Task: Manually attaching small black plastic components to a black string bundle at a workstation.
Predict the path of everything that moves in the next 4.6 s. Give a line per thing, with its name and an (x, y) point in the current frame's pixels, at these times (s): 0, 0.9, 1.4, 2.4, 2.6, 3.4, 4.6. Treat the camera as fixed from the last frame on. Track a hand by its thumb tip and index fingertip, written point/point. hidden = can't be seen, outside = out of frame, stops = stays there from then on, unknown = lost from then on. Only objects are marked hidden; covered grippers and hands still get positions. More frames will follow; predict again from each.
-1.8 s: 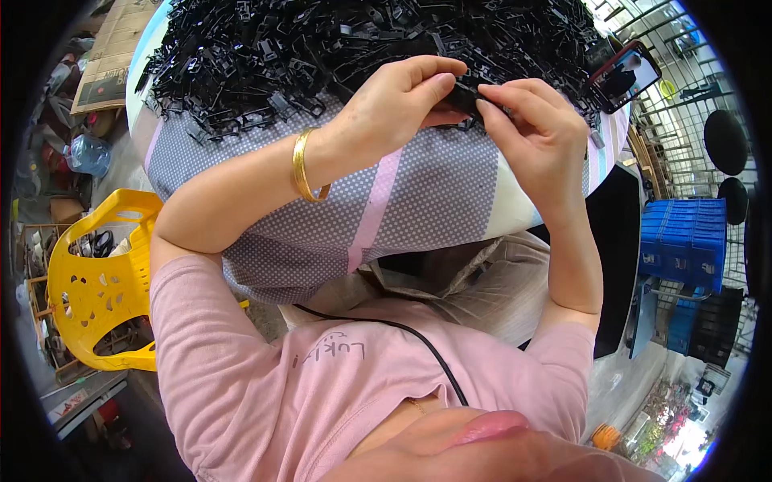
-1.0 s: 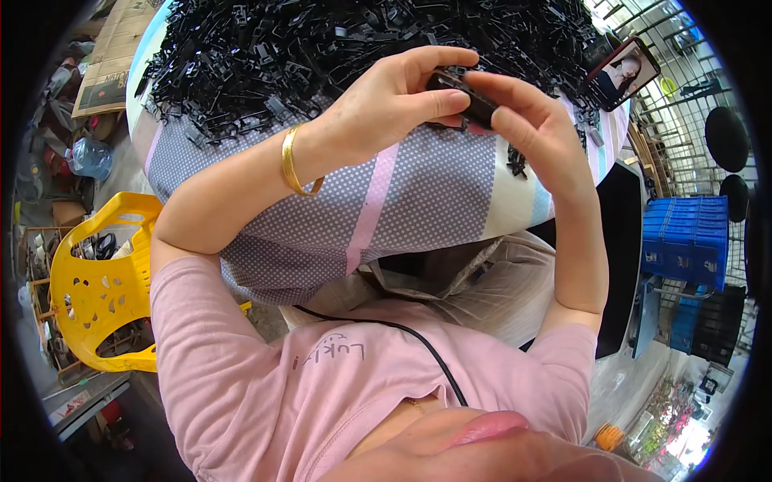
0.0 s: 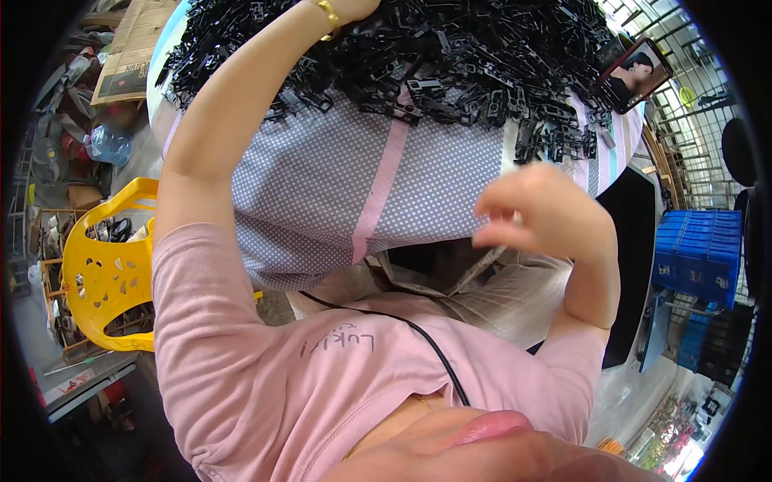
black plastic clip: hidden (441, 53) (458, 96) (461, 85) (483, 131) (478, 146) (463, 77)
left hand: outside (422, 32)/(429, 23) (458, 99)/(474, 91) (447, 73)/(474, 67) (468, 113)/(489, 110) (465, 130)/(482, 129) (450, 71)/(460, 59)
right hand: (483, 236)/(486, 210) (495, 114)/(491, 101) (482, 103)/(501, 64) (480, 111)/(466, 89) (511, 100)/(496, 87) (451, 31)/(465, 25) (475, 108)/(484, 93)

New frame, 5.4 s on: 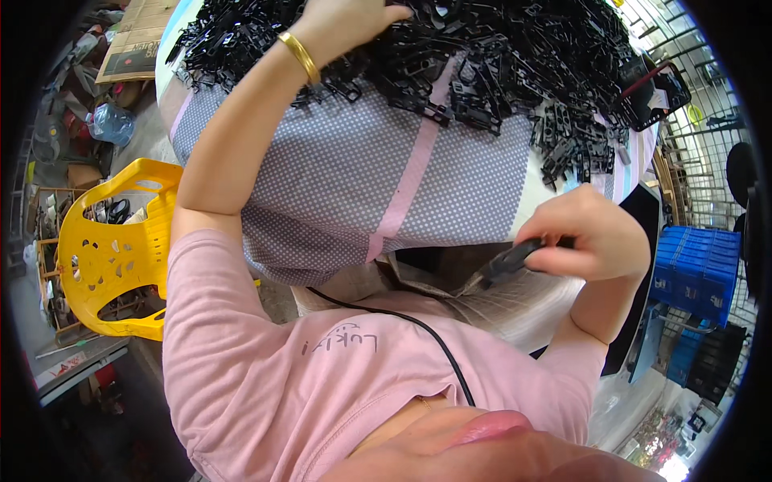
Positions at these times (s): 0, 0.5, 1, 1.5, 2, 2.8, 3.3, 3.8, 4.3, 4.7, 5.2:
black plastic clip: hidden hidden (457, 41) (491, 73) (499, 77) (500, 89) (499, 69) (503, 81) (502, 86) (498, 71) (501, 77)
left hand: (400, 9)/outside (374, 3)/outside (456, 23)/(473, 8) (478, 80)/(486, 53) (471, 76)/(485, 49) (480, 93)/(506, 69) (477, 70)/(497, 42) (483, 77)/(493, 59) (493, 95)/(509, 66) (477, 58)/(489, 50) (480, 57)/(493, 58)
right hand: (536, 262)/(527, 245) (499, 149)/(500, 135) (535, 118)/(532, 115) (526, 100)/(526, 97) (535, 91)/(529, 91) (518, 116)/(518, 115) (566, 91)/(565, 93) (531, 94)/(529, 100) (517, 100)/(529, 101) (563, 11)/(561, 4) outside

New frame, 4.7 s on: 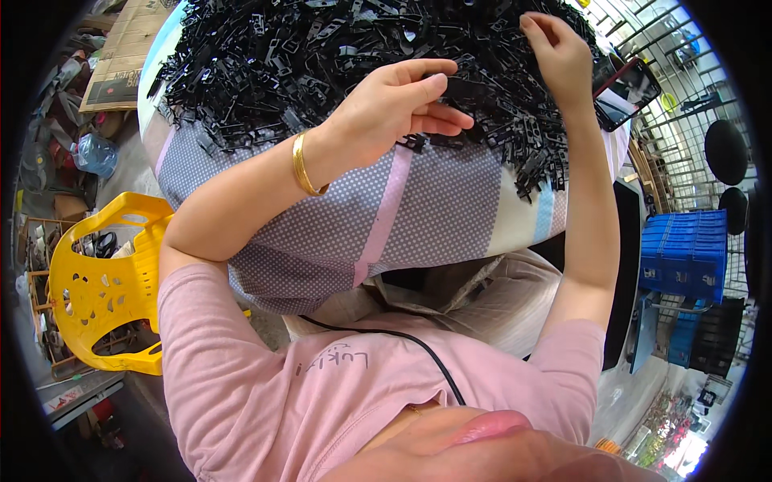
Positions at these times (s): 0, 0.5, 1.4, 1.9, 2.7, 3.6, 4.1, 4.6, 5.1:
black plastic clip: (464, 92) (468, 97) (470, 110) (464, 116) (492, 152) hidden hidden hidden hidden
black plastic clip: hidden hidden hidden hidden hidden (443, 102) (474, 127) (469, 125) (477, 152)
left hand: (443, 82)/(454, 71) (446, 80)/(459, 79) (454, 95)/(467, 94) (444, 103)/(467, 99) (440, 47)/(439, 20) (444, 80)/(450, 67) (459, 106)/(468, 115) (466, 115)/(476, 110) (469, 136)/(478, 129)
right hand: (526, 22)/(524, 15) outside (497, 117)/(481, 99) (488, 139)/(484, 124) (511, 174)/(506, 144) (511, 144)/(509, 133) (491, 141)/(497, 111) (479, 145)/(476, 123) (519, 26)/(513, 13)

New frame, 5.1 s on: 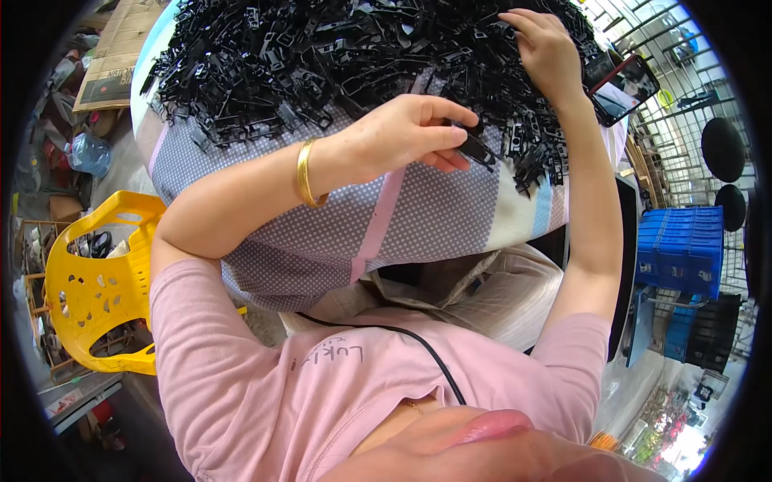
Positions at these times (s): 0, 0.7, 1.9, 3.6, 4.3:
black plastic clip: (473, 146) (462, 106) (494, 150) hidden hidden
black plastic clip: hidden hidden hidden (458, 114) (471, 141)
left hand: (465, 130)/(474, 122) (440, 94)/(454, 88) (451, 81)/(458, 47) (452, 101)/(466, 101) (461, 128)/(471, 116)
right hand: (515, 17)/(509, 4) (496, 105)/(488, 72) (517, 165)/(504, 138) (473, 131)/(469, 114) (517, 15)/(523, 16)

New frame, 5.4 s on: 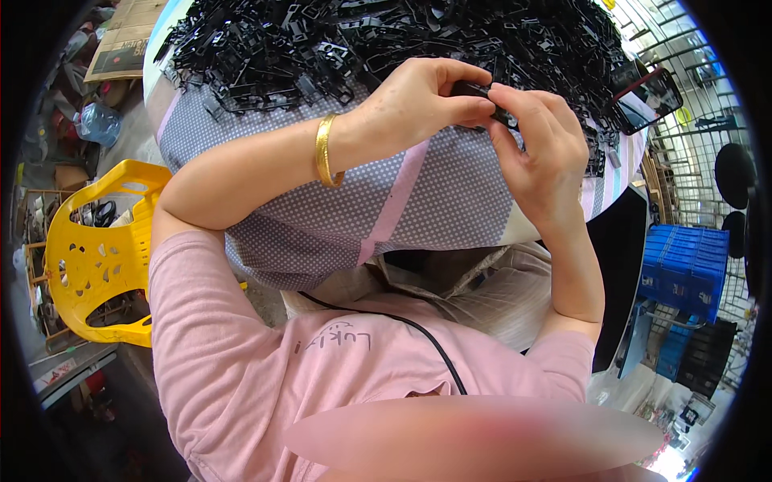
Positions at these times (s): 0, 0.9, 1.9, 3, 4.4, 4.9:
black plastic clip: (485, 101) (497, 260) hidden hidden hidden hidden
black plastic clip: hidden hidden (486, 70) (491, 89) (495, 95) (495, 96)
left hand: (482, 101)/(486, 83) (343, 24)/(361, 13) (471, 53)/(466, 57) (484, 83)/(496, 66) (473, 80)/(487, 78) (475, 75)/(496, 81)
right hand: (495, 121)/(494, 96) (507, 272)/(501, 254) (504, 131)/(507, 101) (499, 110)/(506, 81) (550, 84)/(535, 57) (509, 106)/(516, 65)

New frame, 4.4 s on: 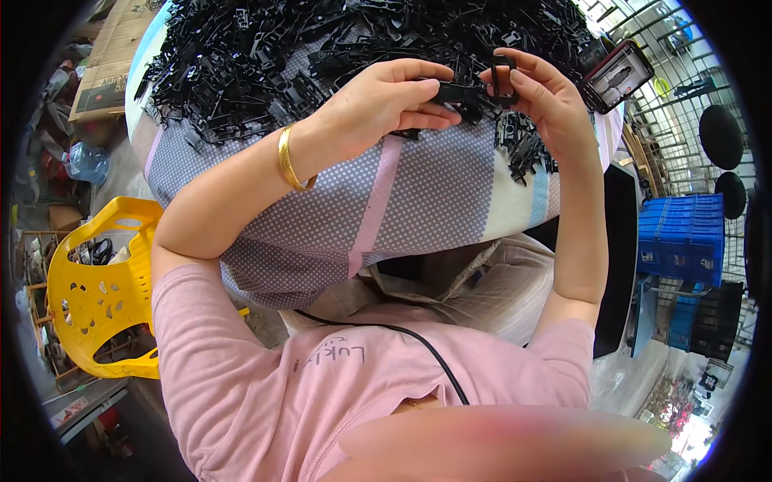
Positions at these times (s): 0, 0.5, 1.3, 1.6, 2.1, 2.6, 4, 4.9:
black plastic clip: (460, 94) (459, 96) (484, 103) (483, 242) hidden hidden hidden hidden
black plastic clip: hidden hidden hidden hidden hidden (448, 99) (466, 101) (445, 86)
left hand: (436, 83)/(451, 79) (436, 78)/(460, 80) (429, 58)/(444, 32) (337, 34)/(326, 11) (374, 11)/(377, 1) (445, 118)/(456, 88) (448, 85)/(469, 80) (421, 72)/(442, 65)
right hand: (514, 75)/(496, 51) (474, 104)/(475, 62) (517, 114)/(501, 94) (497, 243)/(488, 229) (482, 122)/(487, 117) (481, 124)/(477, 101) (484, 114)/(476, 92) (489, 88)/(480, 65)

